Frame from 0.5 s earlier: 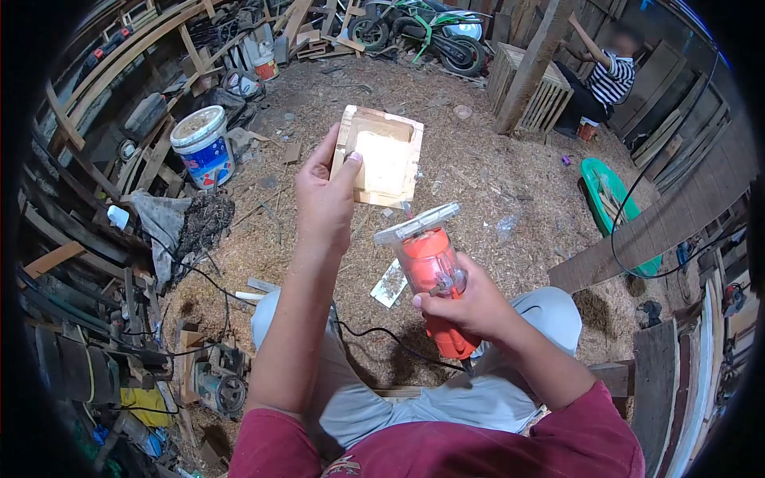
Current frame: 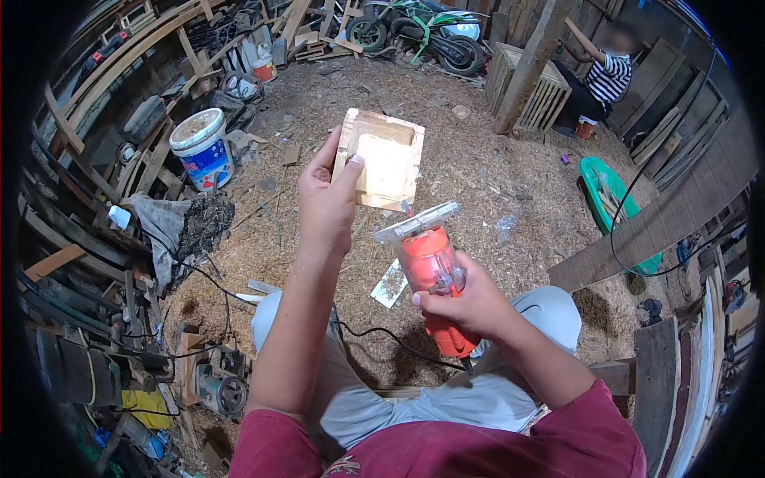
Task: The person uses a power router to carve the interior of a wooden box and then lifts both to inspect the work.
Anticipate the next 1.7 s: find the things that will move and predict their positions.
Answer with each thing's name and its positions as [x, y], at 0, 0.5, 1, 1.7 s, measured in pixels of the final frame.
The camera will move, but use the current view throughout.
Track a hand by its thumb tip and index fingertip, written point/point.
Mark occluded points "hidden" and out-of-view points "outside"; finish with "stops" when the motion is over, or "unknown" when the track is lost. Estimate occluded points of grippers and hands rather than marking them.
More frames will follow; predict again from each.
small hollowed wooden box: [377, 158] [377, 159] [363, 160] [353, 172]
orange corded power router: [436, 277] [437, 276] [450, 271] [458, 268]
right hand: [410, 301]/[425, 265] [411, 301]/[425, 266] [426, 294]/[440, 261] [434, 290]/[448, 256]

